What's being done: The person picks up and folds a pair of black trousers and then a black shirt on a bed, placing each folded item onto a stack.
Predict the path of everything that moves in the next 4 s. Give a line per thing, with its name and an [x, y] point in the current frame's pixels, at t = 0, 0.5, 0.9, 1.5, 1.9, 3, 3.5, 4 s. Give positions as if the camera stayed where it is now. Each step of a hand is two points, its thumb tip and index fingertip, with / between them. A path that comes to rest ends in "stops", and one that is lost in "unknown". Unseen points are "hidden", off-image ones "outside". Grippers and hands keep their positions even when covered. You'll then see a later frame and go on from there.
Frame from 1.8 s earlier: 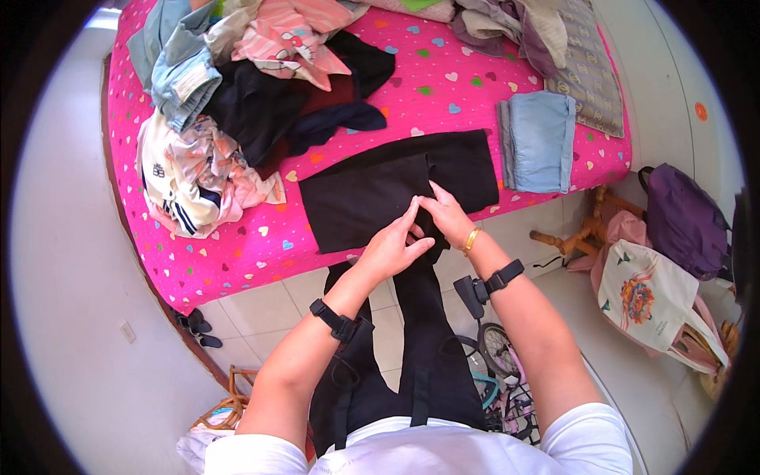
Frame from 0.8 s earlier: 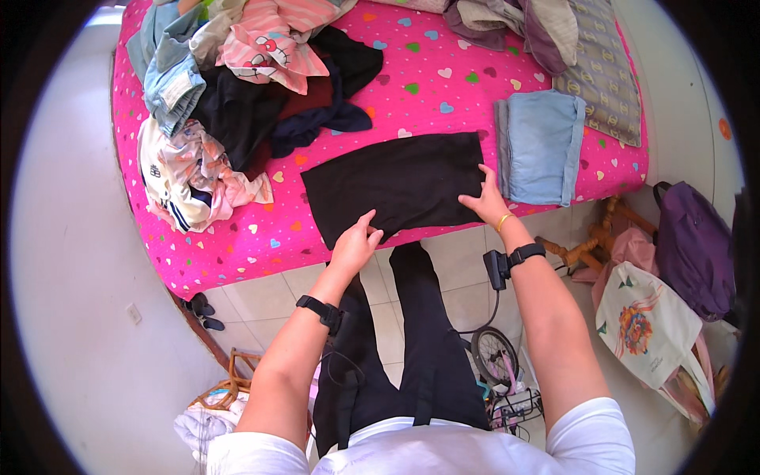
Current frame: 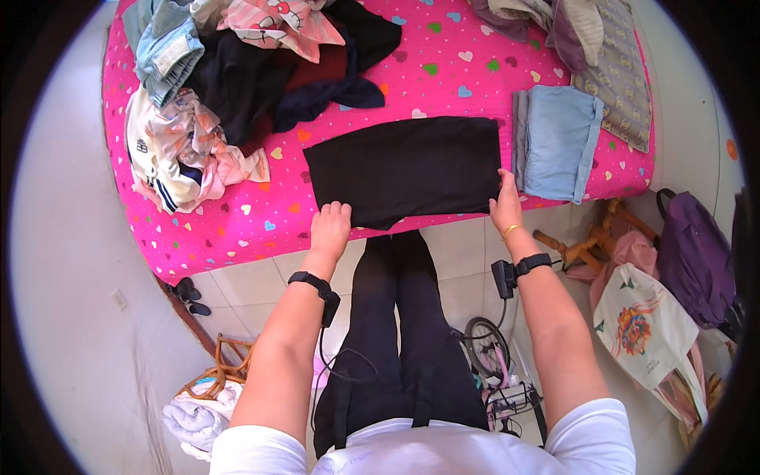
left hand: [340, 221]/[343, 213] [360, 229]/[353, 222] [362, 223]/[354, 218] [322, 161]/[323, 155] [343, 155]/[339, 147] [387, 218]/[374, 165] [356, 215]/[337, 170] [342, 210]/[320, 171]
right hand: [493, 198]/[500, 172] [461, 173]/[464, 166] [459, 170]/[462, 168] [441, 190]/[434, 181] [413, 185]/[412, 136] [427, 210]/[426, 152] [422, 211]/[416, 153] [409, 199]/[392, 137]

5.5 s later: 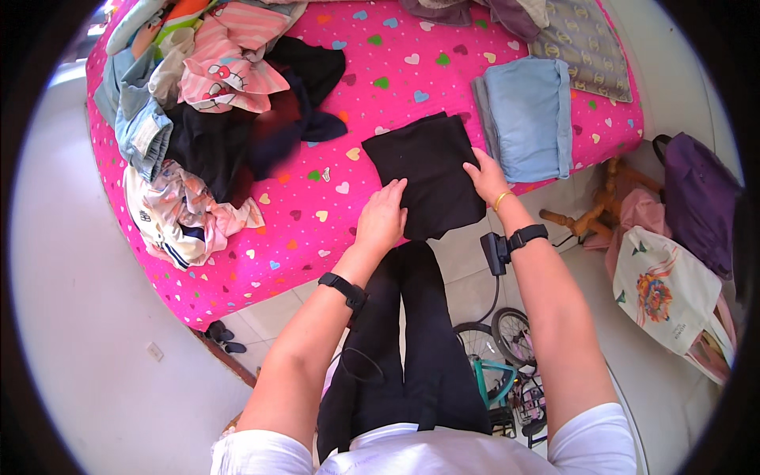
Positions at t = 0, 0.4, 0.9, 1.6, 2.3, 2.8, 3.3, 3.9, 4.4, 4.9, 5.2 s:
black trousers: [427, 173] [420, 175] [420, 175] [418, 174] [426, 171] [422, 173] [422, 194] [448, 190] [538, 144] [533, 117] [529, 120]
left hand: [403, 209]/[403, 180] [393, 179]/[389, 164] [397, 160]/[390, 154] [431, 252]/[424, 247] [417, 226]/[435, 182] [396, 213]/[394, 174] [392, 224]/[390, 181] [409, 225]/[414, 175] [499, 176]/[508, 126] [501, 150]/[502, 102] [503, 173]/[499, 118]
right hand: [463, 163]/[467, 145] [447, 194]/[437, 149] [450, 207]/[440, 147] [476, 209]/[458, 166] [453, 197]/[442, 134] [458, 193]/[449, 149] [457, 210]/[447, 168] [491, 215]/[490, 163] [564, 170]/[570, 122] [560, 148]/[561, 100] [557, 155]/[560, 104]

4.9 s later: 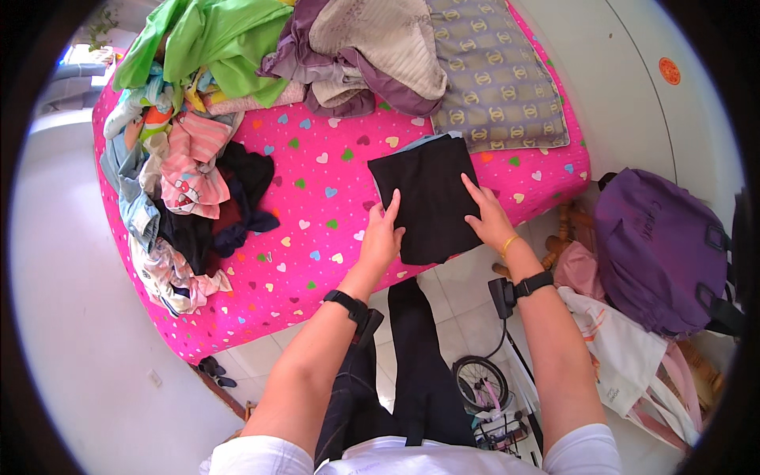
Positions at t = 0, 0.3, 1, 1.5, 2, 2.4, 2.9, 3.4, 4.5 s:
black shirt: [186, 235] [186, 235] [186, 235] [186, 235] [186, 235] [186, 235] [186, 235] [186, 235] [175, 300]
left hand: [402, 232]/[397, 190] [409, 251]/[400, 203] [418, 246]/[410, 189] [416, 243]/[407, 181] [376, 265]/[363, 220] [310, 273]/[287, 246] [243, 285]/[224, 268] [211, 261]/[202, 261] [243, 346]/[236, 343]
right hand: [468, 220]/[463, 173] [467, 227]/[465, 177] [452, 238]/[447, 184] [453, 245]/[447, 180] [451, 247]/[445, 185] [371, 253]/[350, 208] [285, 288]/[259, 257] [276, 288]/[252, 261] [269, 293]/[243, 285]

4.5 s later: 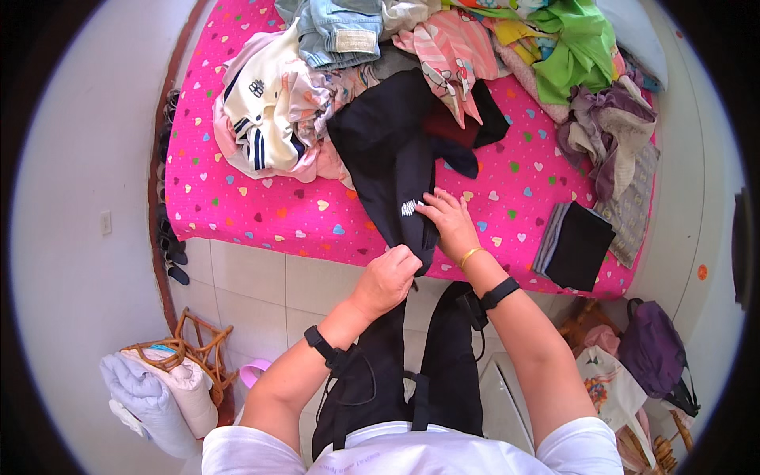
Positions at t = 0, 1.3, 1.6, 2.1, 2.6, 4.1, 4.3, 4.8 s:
black shirt: [386, 154] [421, 167] [424, 220] [453, 267] [469, 221] [461, 219] [461, 221] [452, 219]
left hand: [408, 270]/[414, 263] [417, 243]/[443, 204] [385, 219]/[394, 211] [372, 245]/[371, 233] [410, 155]/[410, 143] [401, 280]/[406, 281] [384, 257]/[387, 255] [366, 242]/[350, 226]
right hand: [440, 229]/[422, 203] [464, 276]/[460, 261] [496, 279]/[495, 257] [510, 278]/[507, 269] [541, 213]/[540, 206] [526, 269]/[523, 262] [522, 268]/[520, 256] [497, 266]/[499, 251]

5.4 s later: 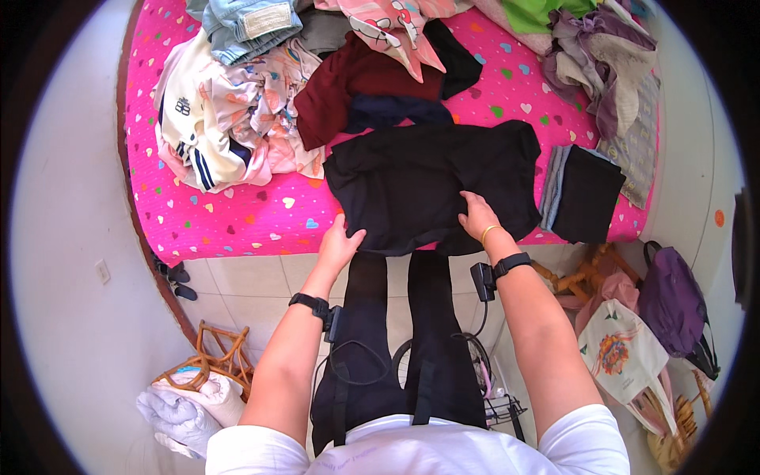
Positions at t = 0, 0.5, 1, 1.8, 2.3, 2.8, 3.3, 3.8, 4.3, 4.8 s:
black shirt: [427, 186] [424, 188] [433, 187] [448, 176] [437, 174] [435, 174] [437, 172] [441, 173] [442, 172] [447, 170]
left hand: [358, 230]/[343, 220] [336, 198]/[327, 198] [373, 173]/[369, 149] [368, 158]/[362, 139] [384, 172]/[381, 170] [418, 265]/[416, 260] [447, 269]/[444, 255] [457, 270]/[460, 251] [460, 248]/[464, 237] [451, 222]/[479, 201]
right hand: [461, 216]/[461, 192] [475, 189]/[477, 167] [490, 158]/[486, 143] [511, 148]/[516, 132] [502, 229]/[503, 226] [480, 243]/[492, 238] [486, 241]/[498, 239] [476, 248]/[484, 240] [472, 253]/[474, 234] [479, 221]/[477, 219]

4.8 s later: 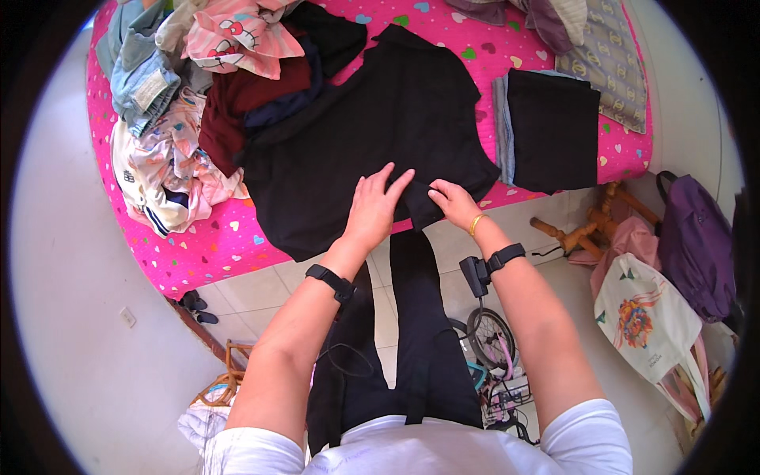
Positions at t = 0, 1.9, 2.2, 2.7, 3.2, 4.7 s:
left hand: [385, 204]/[408, 172] [363, 222]/[349, 205] [347, 215]/[344, 204] [337, 233]/[327, 229] [318, 237]/[317, 229] [288, 235]/[274, 233]
right hand: [426, 193]/[426, 190] [478, 167]/[484, 159] [491, 172]/[487, 158] [497, 169]/[496, 158] [503, 173]/[496, 159] [501, 178]/[494, 159]

